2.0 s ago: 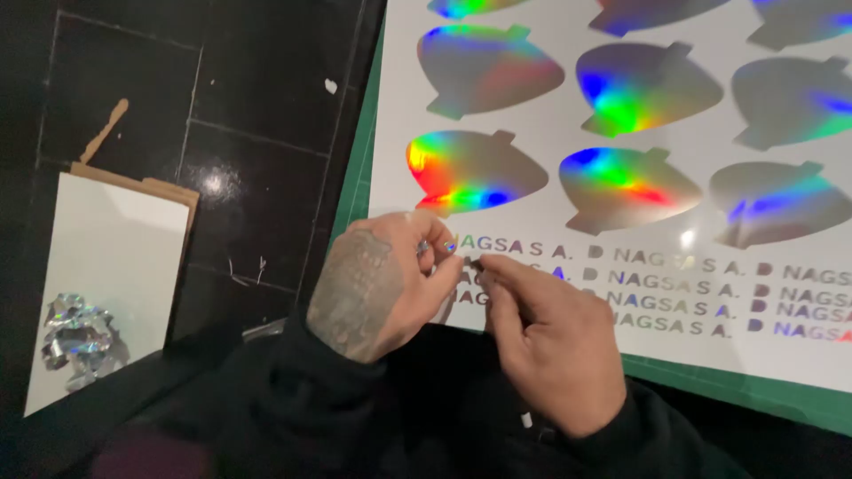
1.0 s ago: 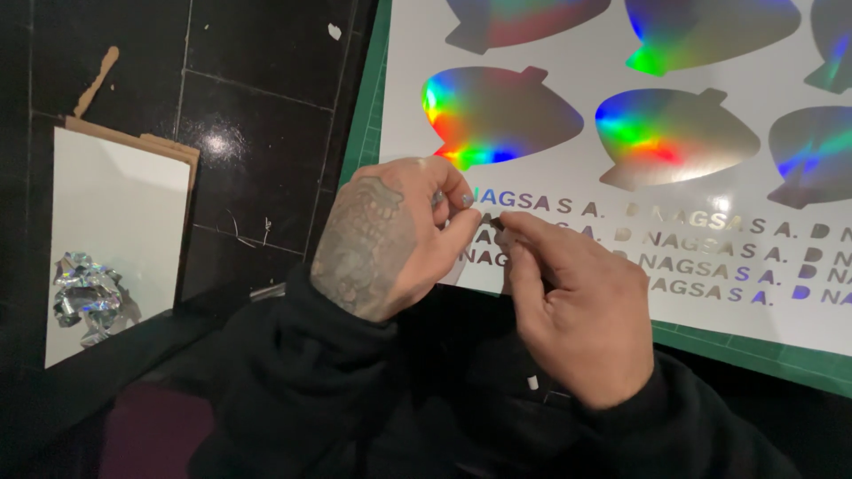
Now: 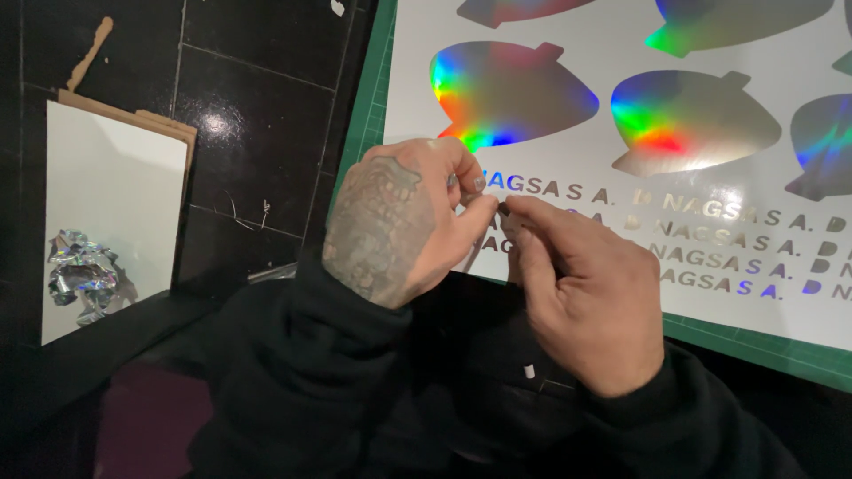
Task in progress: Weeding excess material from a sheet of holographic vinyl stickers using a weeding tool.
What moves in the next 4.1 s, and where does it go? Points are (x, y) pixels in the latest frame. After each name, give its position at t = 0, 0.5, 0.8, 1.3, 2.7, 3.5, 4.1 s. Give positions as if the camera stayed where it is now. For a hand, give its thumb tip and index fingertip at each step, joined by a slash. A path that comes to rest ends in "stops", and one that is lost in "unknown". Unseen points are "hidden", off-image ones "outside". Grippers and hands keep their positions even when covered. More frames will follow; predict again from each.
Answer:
white craft knife: (510, 225) (528, 235) (515, 238) (508, 239) (509, 257) (807, 226) (691, 253)
holographic vinyl sticker sheet: (652, 117) (652, 117) (652, 117) (652, 117) (652, 117) (652, 117) (718, 96)
small wad of vinyl scraps: (453, 182) hidden hidden hidden hidden hidden (438, 167)
left hand: (493, 198)/(466, 188) (477, 203)/(465, 202) (476, 217)/(463, 202) (485, 214)/(464, 199) (489, 236)/(471, 214) (481, 184)/(477, 185) (492, 151)/(471, 154)
right hand: (522, 232)/(516, 201) (537, 245)/(525, 210) (526, 248)/(518, 216) (518, 249)/(514, 217) (521, 266)/(513, 235) (738, 280)/(798, 188) (732, 236)/(773, 199)

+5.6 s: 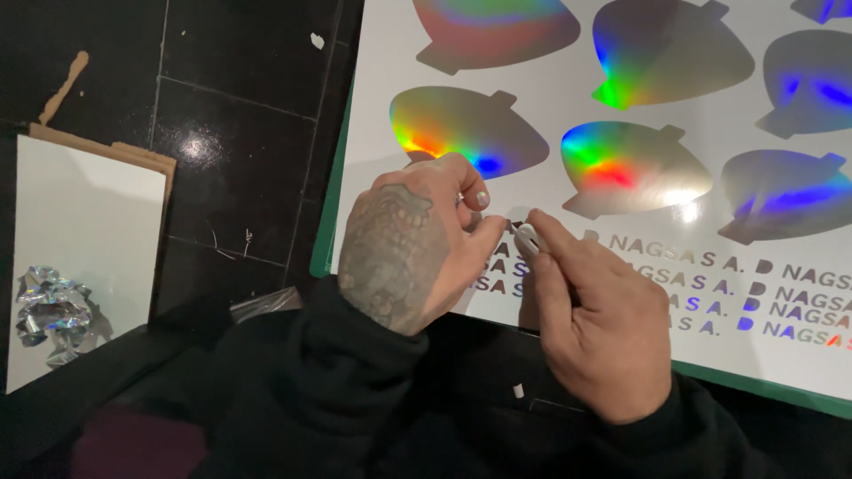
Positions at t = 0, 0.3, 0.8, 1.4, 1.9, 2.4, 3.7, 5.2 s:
white craft knife: (528, 241) (525, 241) (524, 245) (547, 280) (522, 268) (523, 271) (522, 284) (518, 306)
left hand: (501, 222)/(473, 209) (498, 220)/(473, 209) (505, 217)/(474, 210) (489, 231)/(478, 230) (500, 244)/(479, 231) (503, 245)/(478, 231) (500, 262)/(480, 250) (491, 281)/(471, 266)
right hand: (540, 257)/(535, 217) (538, 259)/(532, 218) (536, 258)/(531, 221) (548, 289)/(538, 245) (533, 281)/(528, 247) (543, 282)/(530, 250) (539, 298)/(528, 262) (531, 314)/(525, 284)

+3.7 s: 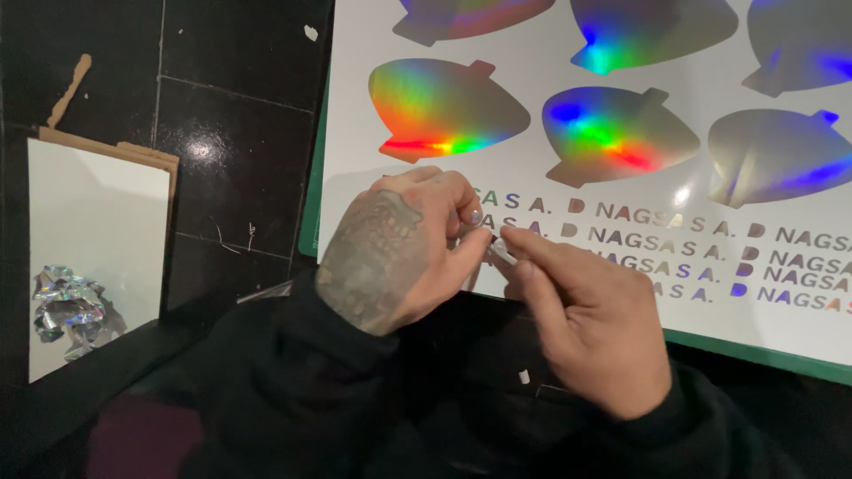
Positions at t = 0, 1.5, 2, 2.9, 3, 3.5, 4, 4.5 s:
white craft knife: (506, 253) (504, 275) (512, 276) (554, 222) stops
left hand: (485, 233)/(466, 222) (476, 253)/(457, 238) (482, 259)/(465, 243) (530, 200)/(506, 188) (529, 200)/(507, 189) (535, 199)/(507, 191) (528, 198)/(509, 195) (535, 197)/(506, 192)
right hand: (524, 267)/(513, 233) (518, 285)/(511, 254) (534, 287)/(523, 252) (571, 230)/(559, 196) (569, 234)/(556, 200) (566, 230)/(558, 197) (568, 238)/(555, 204) (565, 232)/(560, 198)

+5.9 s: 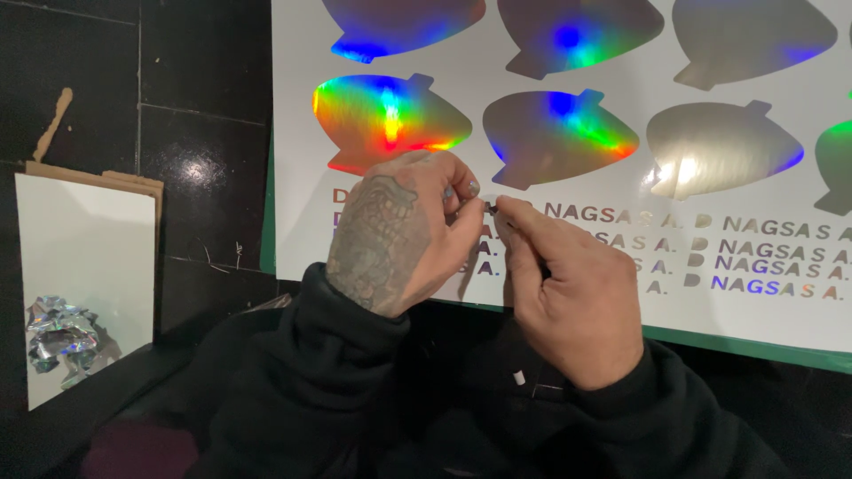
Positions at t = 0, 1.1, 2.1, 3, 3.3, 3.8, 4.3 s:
white craft knife: (502, 224) (505, 225) (498, 244) (506, 267) (501, 265) (498, 262) (511, 282)
left hand: (480, 203)/(464, 196) (483, 201)/(464, 193) (479, 226)/(457, 219) (472, 234)/(462, 229) (477, 247)/(455, 236) (479, 245)/(458, 235) (472, 256)/(459, 254)
right hand: (509, 229)/(505, 200) (517, 228)/(508, 200) (505, 253)/(500, 221) (521, 271)/(509, 244) (510, 272)/(503, 243) (508, 268)/(501, 241) (524, 291)/(511, 261)

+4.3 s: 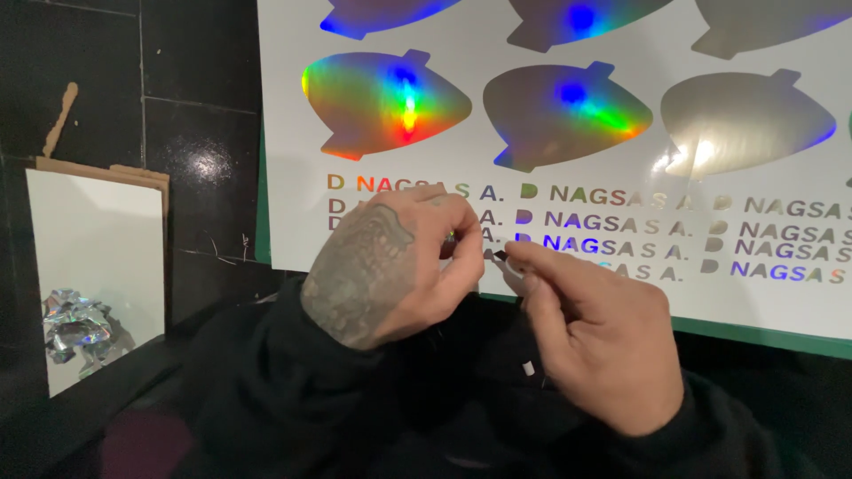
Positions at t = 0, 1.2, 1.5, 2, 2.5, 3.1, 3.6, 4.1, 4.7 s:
white craft knife: (518, 270) (507, 269) (522, 273) (685, 240) (617, 190) (578, 200) (581, 193) (569, 182) (562, 179)
holographic vinyl sticker sheet: (578, 116) (578, 116) (578, 116) (597, 116) (607, 96) stops
small wad of vinyl scraps: hidden hidden hidden (425, 207) (488, 154) (483, 160) (504, 191) (487, 157) (488, 158)
left hand: (476, 243)/(462, 241) (483, 254)/(460, 233) (490, 262)/(486, 249) (470, 187)/(467, 189) (529, 131)/(516, 139) (525, 152)/(510, 142) (550, 169)/(546, 158) (532, 149)/(516, 149) (532, 158)/(508, 155)
right hand: (532, 280)/(517, 249) (518, 278)/(506, 248) (546, 288)/(525, 249) (650, 268)/(718, 187) (602, 194)/(609, 170) (576, 205)/(559, 174) (581, 200)/(568, 161) (573, 190)/(562, 161) (572, 191)/(562, 157)

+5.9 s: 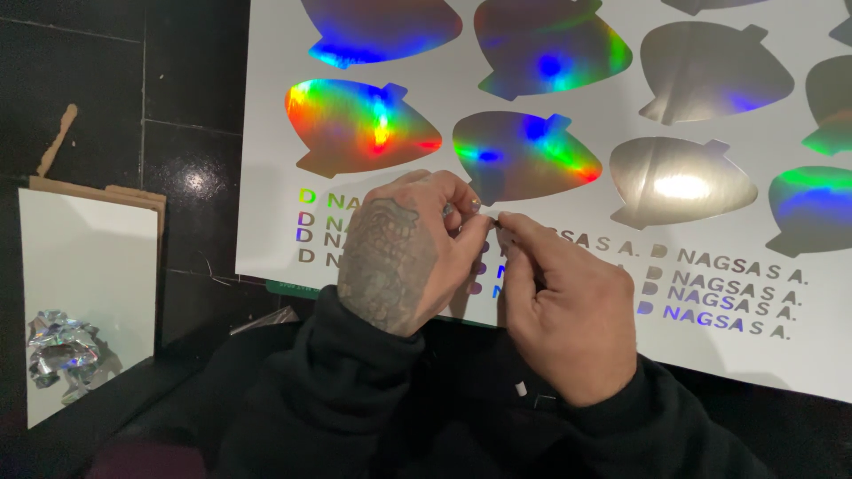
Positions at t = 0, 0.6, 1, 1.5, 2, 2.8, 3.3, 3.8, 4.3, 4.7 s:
white craft knife: (506, 238) (503, 237) (505, 237) (504, 237) (506, 237) (505, 241) (524, 263) (525, 265) (521, 270) (523, 262)
small wad of vinyl scraps: hidden hidden hidden hidden hidden (441, 224) (419, 248) (437, 249) (428, 246) (421, 243)
left hand: (482, 216)/(465, 208) (483, 216)/(466, 208) (483, 216)/(464, 207) (484, 217)/(465, 207) (485, 216)/(466, 207) (479, 221)/(461, 209) (453, 228)/(455, 220) (472, 249)/(468, 229) (495, 257)/(487, 244) (469, 226)/(457, 225)
right hand: (516, 247)/(508, 216) (513, 248)/(509, 217) (515, 248)/(507, 217) (517, 248)/(506, 215) (515, 247)/(506, 215) (519, 250)/(502, 221) (524, 275)/(510, 243) (530, 284)/(513, 241) (529, 285)/(510, 247) (525, 271)/(516, 240)

